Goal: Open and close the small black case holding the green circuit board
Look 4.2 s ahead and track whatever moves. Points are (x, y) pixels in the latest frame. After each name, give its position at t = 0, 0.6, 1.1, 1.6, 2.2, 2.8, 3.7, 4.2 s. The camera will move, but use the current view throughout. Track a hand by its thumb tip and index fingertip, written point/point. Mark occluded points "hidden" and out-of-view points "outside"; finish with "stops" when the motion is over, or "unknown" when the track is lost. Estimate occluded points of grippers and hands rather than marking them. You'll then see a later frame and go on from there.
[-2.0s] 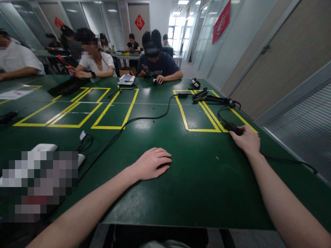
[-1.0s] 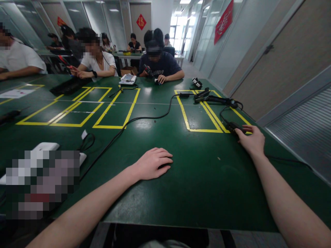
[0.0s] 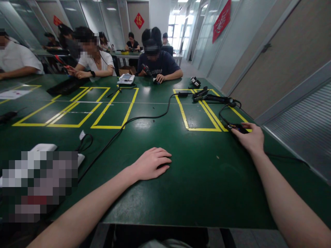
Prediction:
small black case with green circuit board and power cord: (237, 129) (233, 128) (243, 130) (226, 130) (173, 161) (174, 159) (173, 160) (170, 160)
black plastic case lid: (242, 127) (242, 127) (231, 129) (221, 129) (171, 151) (174, 150) stops
left hand: (169, 167)/(171, 164) (169, 166)/(172, 164) (169, 167)/(172, 165) (168, 167)/(172, 165) (172, 167)/(170, 159) (168, 163)/(172, 155) stops
right hand: (232, 130)/(239, 126) (229, 131)/(233, 128) (236, 130)/(240, 127) (224, 132)/(228, 130) (175, 165)/(167, 155) (181, 156)/(178, 157) (178, 165)/(178, 161) (176, 161)/(176, 158)

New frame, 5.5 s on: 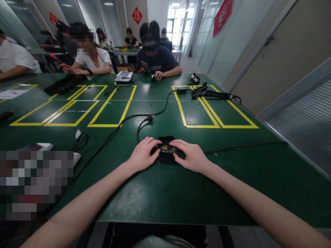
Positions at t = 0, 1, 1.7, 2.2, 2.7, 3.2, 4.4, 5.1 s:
left hand: (159, 149)/(162, 146) (157, 148)/(157, 149) (157, 154)/(157, 155) (157, 151)/(157, 152) (157, 152)/(157, 153) (156, 153)/(157, 153) (159, 150)/(158, 152) (159, 150)/(160, 145)
right hand: (175, 154)/(168, 146) (182, 145)/(193, 154) (179, 150)/(178, 155) (179, 150)/(179, 153) (179, 153)/(179, 154) (177, 151)/(179, 154) (178, 149)/(178, 148) (178, 148)/(171, 148)

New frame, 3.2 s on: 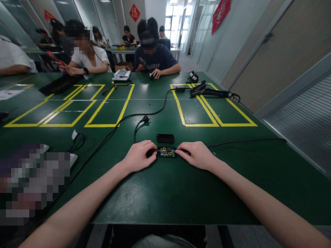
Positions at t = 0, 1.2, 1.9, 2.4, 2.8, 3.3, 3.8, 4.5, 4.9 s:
black plastic case lid: (165, 138) (165, 138) (167, 142) (168, 144) (168, 144) (169, 145) (167, 151) (168, 152) (169, 154)
left hand: (155, 153)/(155, 153) (158, 149)/(156, 152) (157, 150)/(158, 144) (158, 150)/(159, 147) (159, 151)/(159, 145) (158, 151)/(159, 145) (158, 159)/(163, 153) (159, 159)/(165, 152) (161, 157)/(164, 153)
right hand: (176, 150)/(177, 154) (177, 148)/(177, 147) (177, 147)/(170, 147) (179, 146)/(175, 150) (180, 146)/(180, 150) (180, 149)/(178, 148) (176, 157)/(175, 154) (174, 159)/(169, 152) (172, 159)/(170, 154)

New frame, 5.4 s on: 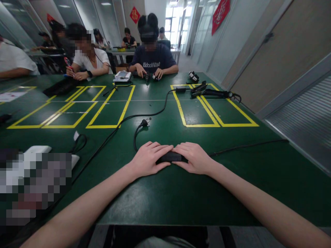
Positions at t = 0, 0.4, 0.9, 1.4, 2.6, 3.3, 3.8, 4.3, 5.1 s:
small black case with green circuit board and power cord: (171, 159) (172, 157) (171, 158) (173, 158) (229, 122) (237, 123) (236, 123) (236, 123) (234, 125)
black plastic case lid: (171, 156) (172, 154) (171, 154) (173, 156) (229, 120) (237, 121) stops
left hand: (170, 162)/(171, 149) (170, 160)/(173, 150) (169, 160)/(173, 148) (167, 159)/(174, 150) (164, 162)/(168, 159) stops
right hand: (172, 161)/(170, 154) (172, 160)/(168, 151) (173, 159)/(169, 152) (173, 164)/(170, 153) (223, 124)/(230, 124) (230, 126)/(237, 124) (229, 126)/(235, 123) (232, 125)/(236, 121) (241, 123)/(242, 122)

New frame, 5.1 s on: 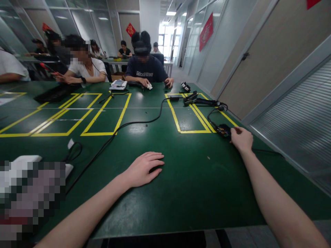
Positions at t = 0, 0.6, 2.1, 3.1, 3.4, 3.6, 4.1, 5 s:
small black case with green circuit board and power cord: (223, 132) (222, 129) (210, 133) (171, 166) (170, 168) (170, 168) (171, 162) (166, 159)
black plastic case lid: (227, 128) (224, 126) (204, 133) (169, 157) (169, 158) (168, 156) (165, 151) (165, 148)
left hand: (160, 170)/(165, 166) (160, 170)/(165, 166) (161, 170)/(166, 166) (161, 170)/(161, 164) (162, 173)/(163, 163) (162, 173)/(163, 156) (158, 163)/(160, 160) (155, 159)/(159, 154)
right hand: (230, 129)/(230, 128) (219, 131)/(222, 131) (203, 135)/(207, 133) (171, 170)/(168, 163) (172, 172)/(170, 168) (172, 172)/(170, 168) (169, 170)/(168, 157) (174, 163)/(170, 155)

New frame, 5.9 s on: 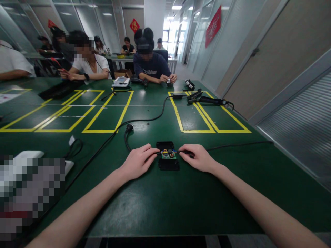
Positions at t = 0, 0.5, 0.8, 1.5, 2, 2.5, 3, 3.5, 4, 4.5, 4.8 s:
small black case with green circuit board and power cord: (168, 156) (168, 161) (161, 159) (163, 159) (165, 159) (164, 156) (164, 157) (166, 159) stops
black plastic case lid: (165, 145) (165, 145) (165, 145) (165, 145) (165, 145) (165, 145) (165, 145) (163, 150) (163, 153) (161, 158) (163, 157)
left hand: (155, 155)/(159, 153) (157, 162)/(159, 161) (154, 160)/(157, 160) (154, 158)/(155, 158) (155, 157)/(157, 159) (155, 156)/(154, 158) (156, 158)/(153, 160) (161, 165)/(156, 163) (160, 165)/(155, 155) (159, 166)/(154, 160) (159, 165)/(160, 154)
right hand: (180, 154)/(179, 156) (179, 160)/(176, 162) (177, 161)/(173, 160) (172, 161)/(174, 162) (173, 156)/(172, 159) (173, 156)/(172, 158) (173, 156)/(174, 160) (173, 151)/(171, 147) (174, 156)/(172, 155) (172, 164)/(170, 157) (172, 166)/(170, 158)

